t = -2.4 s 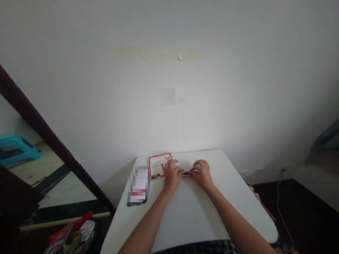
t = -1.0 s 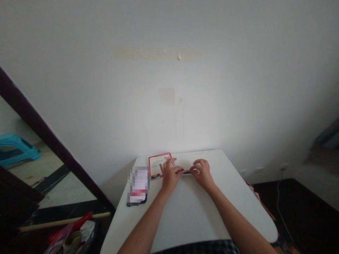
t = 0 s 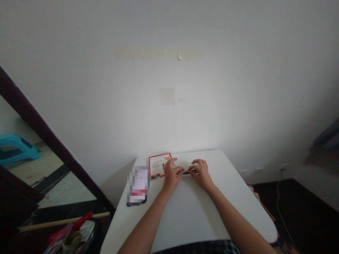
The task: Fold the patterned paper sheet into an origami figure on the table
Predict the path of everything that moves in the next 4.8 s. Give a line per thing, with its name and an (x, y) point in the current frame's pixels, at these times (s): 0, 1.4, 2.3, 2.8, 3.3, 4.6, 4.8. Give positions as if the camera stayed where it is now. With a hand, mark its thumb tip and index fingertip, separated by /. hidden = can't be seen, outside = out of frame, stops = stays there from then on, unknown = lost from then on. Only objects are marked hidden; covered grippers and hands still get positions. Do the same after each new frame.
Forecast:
patterned origami paper sheet: (186, 172) (186, 169) stops
left hand: (183, 171)/(184, 171) (182, 169)/(179, 163) (184, 170)/(184, 167) stops

